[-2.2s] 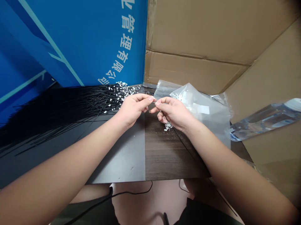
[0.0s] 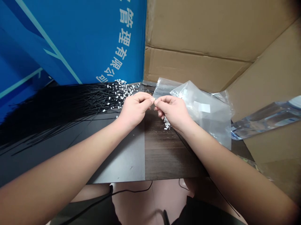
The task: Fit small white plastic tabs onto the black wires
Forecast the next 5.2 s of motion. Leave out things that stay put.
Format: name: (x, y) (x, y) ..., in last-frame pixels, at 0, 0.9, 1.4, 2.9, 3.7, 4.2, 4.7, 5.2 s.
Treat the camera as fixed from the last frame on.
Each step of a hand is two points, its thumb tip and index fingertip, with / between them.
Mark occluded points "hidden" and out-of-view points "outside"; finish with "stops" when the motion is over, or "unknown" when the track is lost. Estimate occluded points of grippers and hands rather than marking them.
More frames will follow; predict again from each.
thin black wire: (187, 148) (176, 151) (150, 150) (145, 151) (140, 151) stops

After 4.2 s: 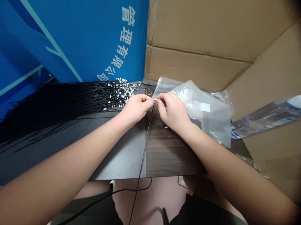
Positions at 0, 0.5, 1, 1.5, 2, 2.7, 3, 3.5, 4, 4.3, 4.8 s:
thin black wire: (144, 149) (143, 149) (142, 149) (142, 149) (144, 150) (142, 149) (140, 150) (134, 151) (128, 150) stops

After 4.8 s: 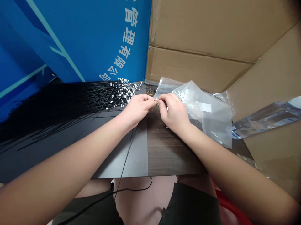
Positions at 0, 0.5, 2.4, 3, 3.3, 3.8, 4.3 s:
thin black wire: (128, 149) (117, 157) hidden hidden hidden hidden hidden
thin black wire: hidden hidden (196, 107) (145, 148) (145, 147) (147, 147) (164, 148)
left hand: (159, 103)/(154, 107) (153, 103)/(149, 107) (137, 89)/(138, 91) (158, 106)/(156, 111) (159, 106)/(156, 112) (158, 101)/(158, 109) (169, 126)/(166, 127)
right hand: (161, 102)/(158, 103) (168, 91)/(167, 90) outside/(201, 44) (154, 92)/(157, 94) (154, 91)/(157, 95) (156, 91)/(159, 95) (165, 86)/(165, 90)

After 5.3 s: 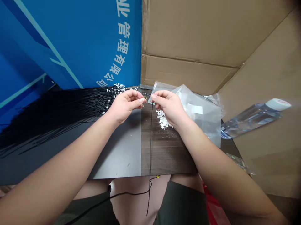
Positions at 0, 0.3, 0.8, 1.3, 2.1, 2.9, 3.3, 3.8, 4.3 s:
thin black wire: (151, 150) (151, 150) (151, 151) (153, 152) (150, 151) (159, 150) (165, 150) stops
left hand: (148, 102)/(143, 99) (148, 101)/(145, 97) (148, 103)/(146, 97) (147, 107)/(145, 101) (148, 103)/(145, 104) (145, 104)/(141, 106) stops
right hand: (150, 96)/(153, 99) (148, 99)/(151, 101) (148, 100)/(150, 102) (145, 105)/(147, 106) (146, 103)/(149, 104) (142, 111)/(144, 113) stops

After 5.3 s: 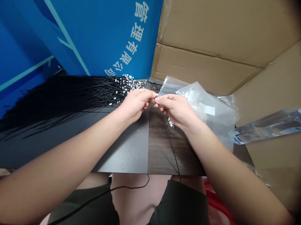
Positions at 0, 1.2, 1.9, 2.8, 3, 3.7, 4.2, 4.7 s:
thin black wire: (173, 149) (173, 149) (174, 149) (175, 149) (174, 149) (168, 149) (158, 148) (157, 149)
right hand: (155, 101)/(156, 103) (155, 101)/(156, 103) (156, 102)/(157, 104) (157, 103)/(157, 104) (157, 102)/(157, 105) (158, 98)/(154, 98) (161, 95)/(158, 97) (160, 96)/(157, 98)

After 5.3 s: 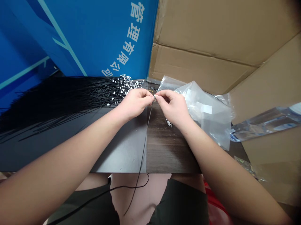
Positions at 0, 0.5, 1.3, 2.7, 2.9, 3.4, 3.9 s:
thin black wire: (144, 149) (140, 148) (130, 146) (131, 146) (130, 150) hidden hidden
left hand: (154, 100)/(153, 104) (153, 101)/(153, 103) (156, 101)/(152, 105) (158, 101)/(152, 105) (159, 103)/(155, 107) (122, 83)/(120, 75) (158, 110)/(162, 112)
right hand: (157, 97)/(155, 99) (157, 98)/(155, 100) (158, 97)/(155, 99) (160, 95)/(157, 97) (164, 90)/(162, 90) (165, 81)/(164, 83) (154, 91)/(155, 90)

